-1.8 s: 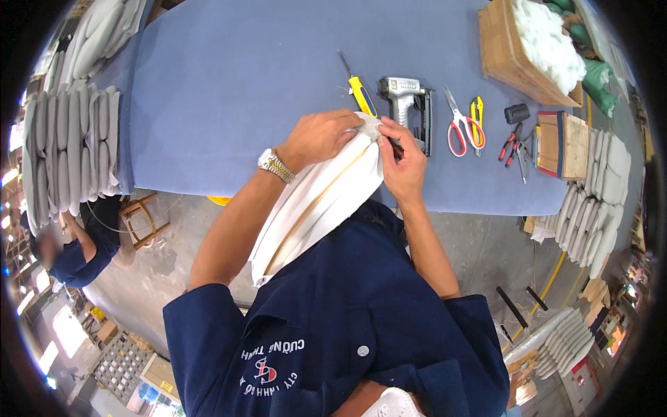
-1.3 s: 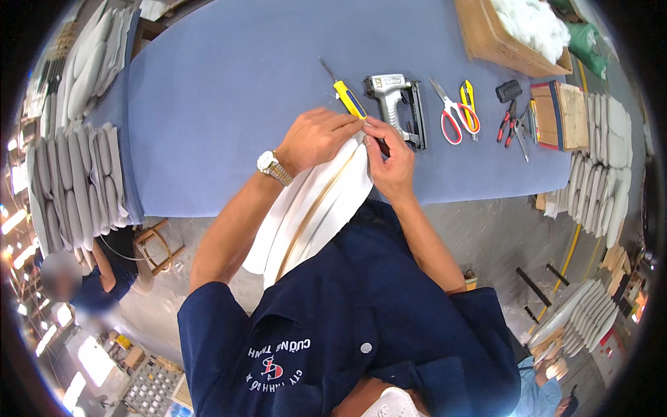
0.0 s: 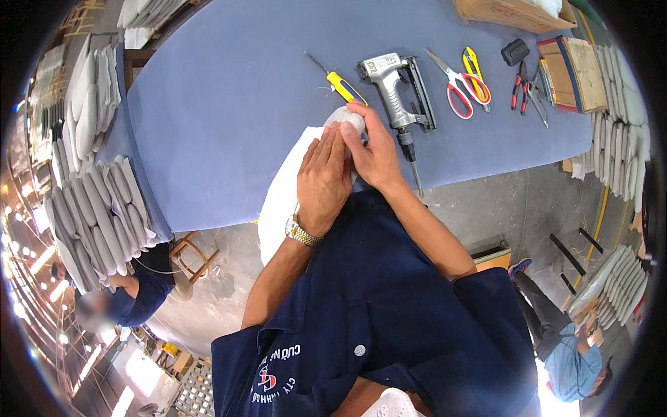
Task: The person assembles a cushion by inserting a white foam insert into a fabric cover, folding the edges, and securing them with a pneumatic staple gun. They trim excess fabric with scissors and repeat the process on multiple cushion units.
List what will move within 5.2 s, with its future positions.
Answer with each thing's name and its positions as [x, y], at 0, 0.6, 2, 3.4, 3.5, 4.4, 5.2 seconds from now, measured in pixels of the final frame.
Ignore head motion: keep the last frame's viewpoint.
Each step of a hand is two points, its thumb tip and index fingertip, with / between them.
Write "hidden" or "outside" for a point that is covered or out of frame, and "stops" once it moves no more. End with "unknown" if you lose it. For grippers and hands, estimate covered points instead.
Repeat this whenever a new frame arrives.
grey fabric-covered cushion: [295, 188] [294, 193] [292, 178] [317, 197] [315, 198] [295, 186] [338, 199]
silver pneumatic staple gun: [396, 92] [396, 92] [383, 161] [390, 162] [386, 160] [396, 152] [416, 144]
left hand: [345, 155]/[343, 125] [349, 154]/[341, 113] [339, 155]/[339, 114] [340, 151]/[329, 109] [340, 149]/[330, 107] [351, 152]/[352, 116] [278, 248]/[282, 242]
right hand: [346, 125]/[351, 109] [370, 114]/[380, 87] [375, 173]/[384, 159] [381, 175]/[385, 153] [379, 173]/[383, 150] [389, 167]/[396, 151] [374, 114]/[368, 109]

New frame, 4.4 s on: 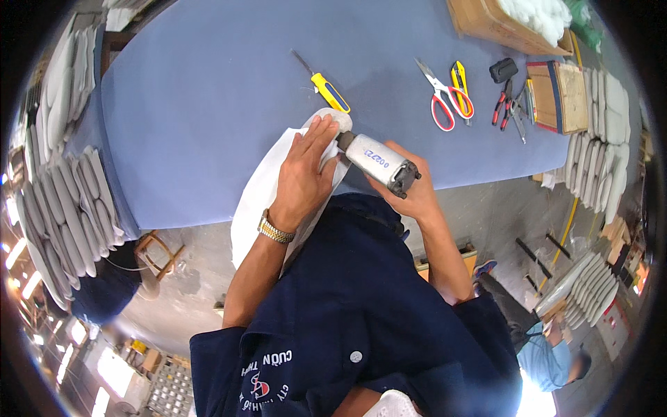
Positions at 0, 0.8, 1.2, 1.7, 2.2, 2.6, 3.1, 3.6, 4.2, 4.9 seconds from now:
grey fabric-covered cushion: [273, 193] [312, 203] [238, 152] [231, 142] [205, 136] [185, 154] [145, 173] [116, 230] [272, 121] [298, 170]
silver pneumatic staple gun: [377, 163] [397, 147] stops
left hand: [332, 160]/[336, 124] [249, 250]/[252, 243] [210, 221]/[210, 213] [199, 194]/[198, 192] [213, 184]/[224, 174] [213, 201]/[220, 186] [150, 204]/[153, 190] [85, 226]/[109, 214] [246, 142]/[253, 132] [256, 177]/[268, 174]
right hand: [369, 178]/[378, 162] [357, 122]/[351, 115] [299, 65]/[291, 47] [282, 183]/[276, 174] [233, 211]/[219, 206] [208, 211]/[205, 209] [169, 212]/[168, 211] [148, 278]/[134, 275] [263, 200]/[260, 164] [302, 212]/[291, 196]

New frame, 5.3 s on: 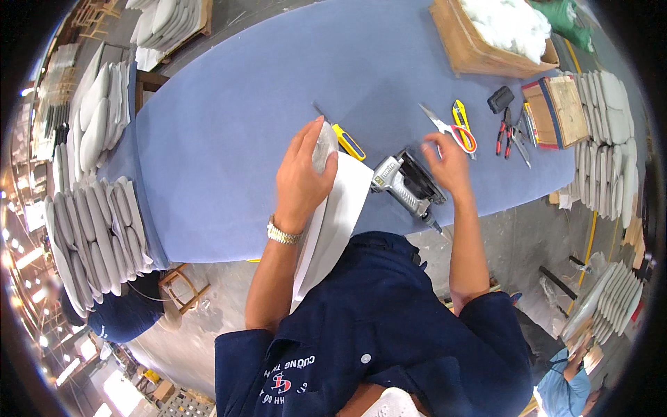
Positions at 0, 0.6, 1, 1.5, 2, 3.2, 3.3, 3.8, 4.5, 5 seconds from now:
grey fabric-covered cushion: [331, 214] [333, 209] [347, 215] [342, 221] [338, 217] [339, 215] [339, 214] [326, 213] [325, 217] [327, 218]
red and white scissors: [450, 129] [443, 131] [390, 199] [371, 209] [368, 210] [361, 202] [362, 202] [362, 208] [353, 204] [354, 205]
left hand: [333, 151]/[320, 123] [322, 149]/[322, 134] [341, 147]/[339, 141] [343, 145]/[342, 137] [338, 144]/[335, 138] [335, 148]/[334, 145] [334, 148]/[334, 143] [323, 146]/[323, 142] [323, 154]/[321, 153] [321, 153]/[320, 151]
right hand: [424, 149]/[427, 139] [447, 141]/[451, 122] [375, 202]/[369, 191] [369, 194]/[356, 212] [364, 193]/[357, 218] [350, 192]/[346, 211] [349, 192]/[345, 209] [357, 187]/[338, 212] [341, 192]/[332, 209] [337, 195]/[337, 214]

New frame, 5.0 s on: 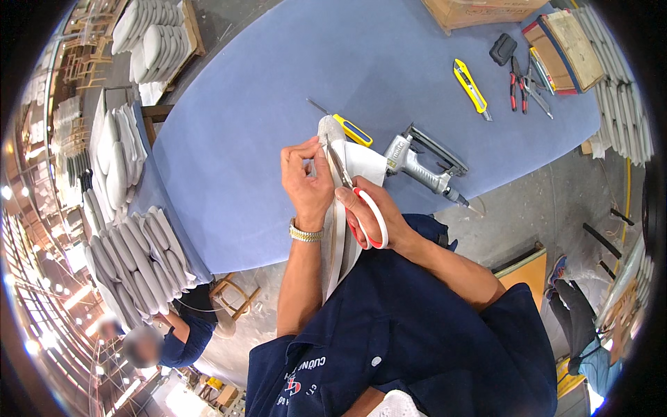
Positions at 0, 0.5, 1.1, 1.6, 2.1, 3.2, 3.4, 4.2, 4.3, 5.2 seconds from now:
grey fabric-covered cushion: [338, 214] [340, 214] [348, 207] [363, 217] [363, 218] [284, 199] [279, 211] [260, 203] [246, 206] [262, 194]
red and white scissors: [356, 198] [360, 204] [370, 199] [464, 102] hidden [437, 136] stops
left hand: [319, 150]/[316, 148] [319, 154]/[315, 149] [322, 154]/[319, 150] [301, 232]/[302, 230] [314, 246]/[323, 243] [304, 247]/[279, 257] [302, 252]/[275, 256] [287, 260]/[271, 255] [291, 258]/[278, 252] [318, 247]/[297, 247]
right hand: [339, 190]/[347, 207] [352, 188]/[345, 207] [363, 192]/[365, 205] [463, 104]/[462, 84] [393, 124]/[393, 120] [286, 218]/[260, 232] [278, 236]/[249, 246] [288, 254]/[279, 257] [286, 251]/[277, 254] [315, 232]/[308, 235]

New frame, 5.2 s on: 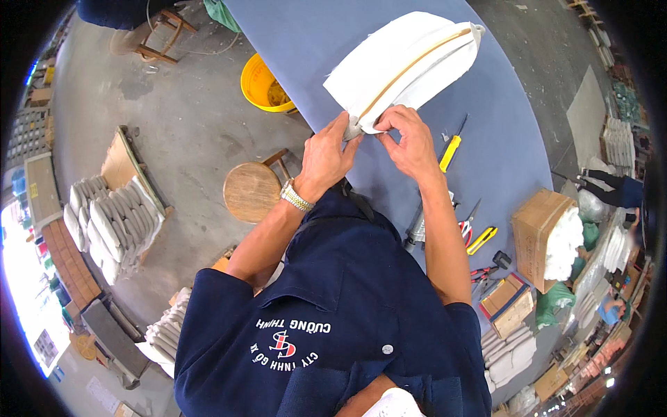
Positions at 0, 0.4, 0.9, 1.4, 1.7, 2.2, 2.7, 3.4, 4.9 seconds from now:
silver pneumatic staple gun: [419, 224] [419, 224] [419, 224] [419, 224] [432, 205] [433, 182] [379, 141] [378, 139] [380, 151]
left hand: [359, 138]/[350, 112] [345, 135]/[342, 107] [350, 127]/[334, 105] [359, 131]/[333, 112] [357, 129]/[336, 110] [356, 128]/[344, 104] [348, 137]/[347, 105] [346, 138]/[348, 104] [347, 139]/[338, 106]
right hand: [380, 134]/[381, 128] [367, 133]/[369, 126] [364, 130]/[364, 124] [418, 180]/[426, 167] [423, 215]/[448, 204] [418, 189]/[430, 175] [378, 162]/[382, 147] [377, 164]/[381, 146] [373, 168]/[379, 151]

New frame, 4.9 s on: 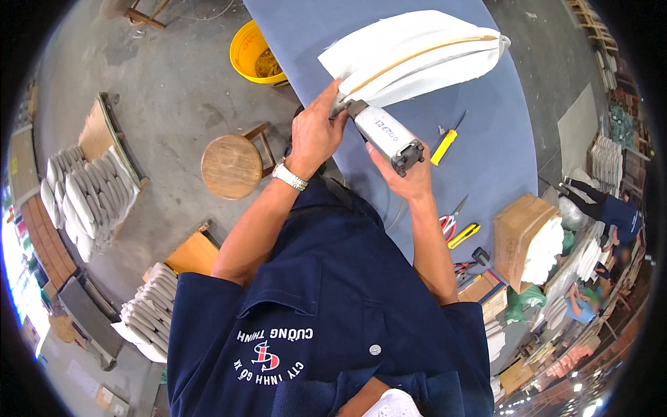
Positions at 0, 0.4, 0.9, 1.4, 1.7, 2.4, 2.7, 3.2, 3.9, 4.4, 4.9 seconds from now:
grey fabric-covered cushion: [415, 60] [416, 58] [418, 66] [426, 81] [426, 100] [407, 72] [402, 102] [406, 104] [414, 75] [425, 57] [419, 53]
silver pneumatic staple gun: [385, 136] [383, 127] [380, 134] [417, 175] [417, 198] [419, 204] stops
yellow-handled screwdriver: [446, 143] [446, 143] [446, 143] [446, 143] [446, 143] [449, 129] [475, 181] [471, 187] stops
left hand: [342, 116]/[337, 80] [339, 115]/[341, 78] [337, 124]/[344, 87] [368, 137]/[350, 93] [372, 153]/[357, 108] [322, 104]/[324, 74] [324, 140]/[344, 111] [313, 92]/[308, 91] [339, 45]/[347, 67] [345, 66]/[348, 49] [344, 77]/[358, 55]
right hand: [368, 150]/[377, 133] [367, 144]/[372, 128] [366, 154]/[371, 134] [399, 180]/[410, 172] [411, 198]/[426, 189] [424, 137]/[431, 127] [450, 182]/[459, 177] [395, 151]/[388, 152] [380, 81]/[366, 104] [382, 47]/[371, 75] [376, 52]/[366, 80]

